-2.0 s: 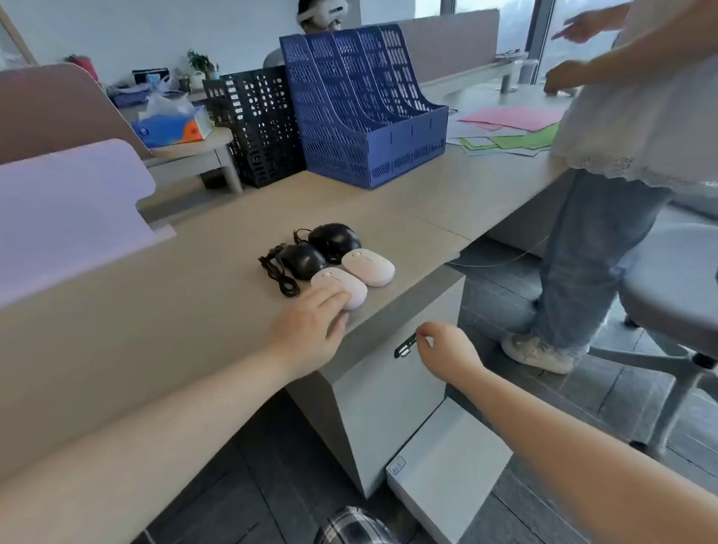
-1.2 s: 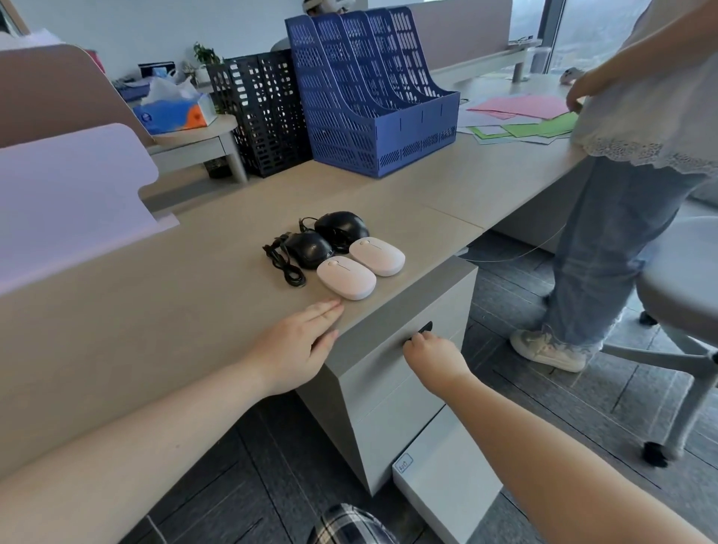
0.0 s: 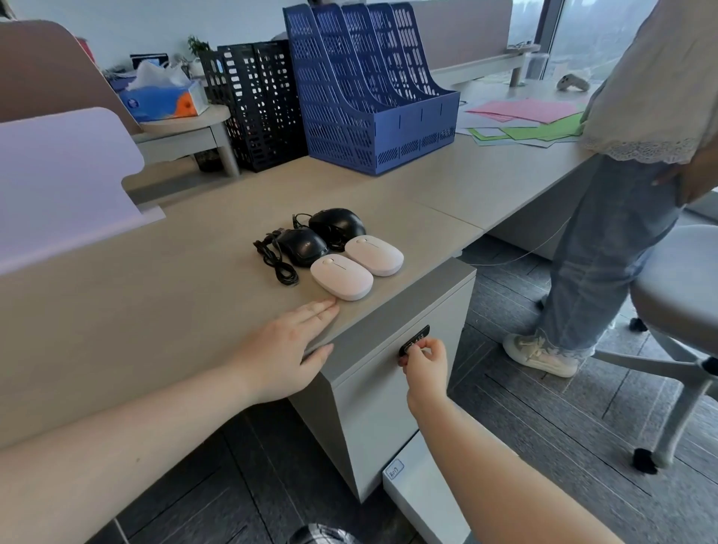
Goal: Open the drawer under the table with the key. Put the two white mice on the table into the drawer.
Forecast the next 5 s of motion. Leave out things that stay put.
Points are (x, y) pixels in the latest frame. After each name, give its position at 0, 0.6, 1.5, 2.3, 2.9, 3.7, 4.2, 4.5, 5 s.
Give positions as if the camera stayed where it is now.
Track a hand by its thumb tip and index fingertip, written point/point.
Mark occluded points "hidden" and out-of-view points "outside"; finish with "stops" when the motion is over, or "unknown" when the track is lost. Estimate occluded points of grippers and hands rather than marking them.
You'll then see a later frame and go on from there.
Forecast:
grey cabinet drawer: (402, 350) (440, 381) (502, 452) stops
small drawer key: (403, 359) (465, 400) outside stops
white mouse: (342, 277) (342, 277) (342, 277) (342, 277) (345, 275) (428, 323) (439, 380) (430, 387) (437, 388)
white mouse: (374, 255) (374, 255) (374, 255) (374, 255) (367, 249) (455, 304) (456, 359) (448, 366) (447, 364)
left hand: (330, 346)/(340, 297) (334, 342)/(340, 297) (335, 344)/(337, 298) (332, 309)/(326, 308) (378, 296)/(325, 264) (465, 357)/(392, 300) (471, 409)/(411, 360) (460, 410)/(409, 367) (466, 420)/(402, 353)
right hand: (415, 356)/(416, 350) (479, 384)/(481, 367) (589, 451)/(594, 471) (505, 356)/(500, 362) (354, 261)/(369, 227) (447, 325)/(454, 287) (459, 382)/(465, 343) (442, 388)/(452, 362) (445, 372)/(455, 353)

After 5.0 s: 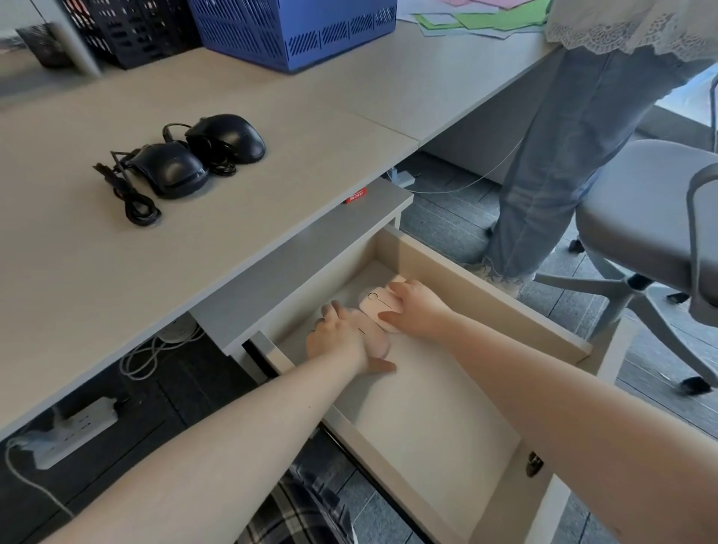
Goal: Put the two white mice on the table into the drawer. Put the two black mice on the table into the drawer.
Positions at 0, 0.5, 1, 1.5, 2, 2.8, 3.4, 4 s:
black wired mouse: (168, 169) (168, 169) (176, 162) (178, 167) (200, 186) (423, 321) (436, 377) (426, 392)
black wired mouse: (227, 139) (227, 139) (223, 139) (234, 135) (249, 142) (458, 268) (452, 340) (429, 345)
left hand: (398, 366)/(330, 299) (343, 246)/(330, 250) (212, 167)/(146, 147) (208, 177)/(159, 138) (221, 204)/(198, 153) (472, 376)/(425, 296) (476, 419)/(425, 354) (466, 435)/(410, 361)
right hand: (378, 316)/(391, 293) (374, 197)/(375, 214) (234, 144)/(253, 104) (223, 146)/(238, 100) (240, 155)/(260, 114) (459, 298)/(474, 244) (460, 363)/(456, 322) (440, 367)/(427, 323)

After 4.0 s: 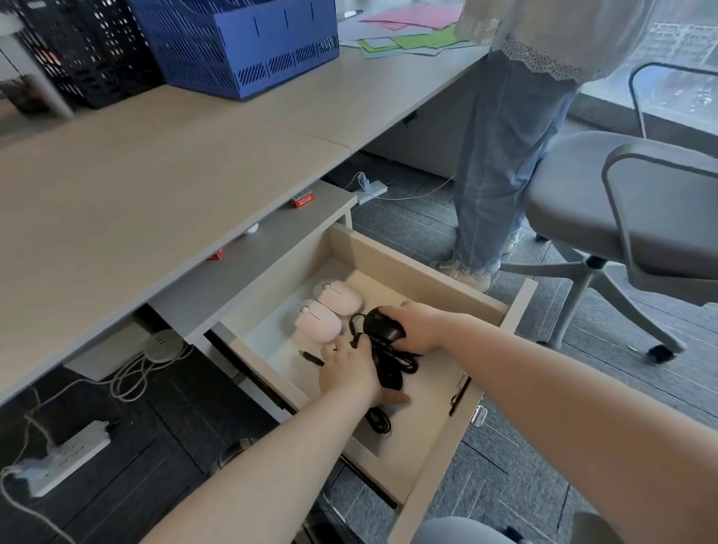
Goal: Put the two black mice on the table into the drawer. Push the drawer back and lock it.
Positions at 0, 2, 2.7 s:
grey cabinet drawer: (376, 359) (335, 313) (314, 294)
black wired mouse: (385, 371) (261, 309) hidden
black wired mouse: (384, 328) (297, 280) hidden
left hand: (413, 400)/(365, 343) (234, 198)/(228, 178) (232, 190)/(233, 170)
right hand: (391, 345)/(380, 309) (378, 258)/(367, 267) (317, 278)/(308, 265)

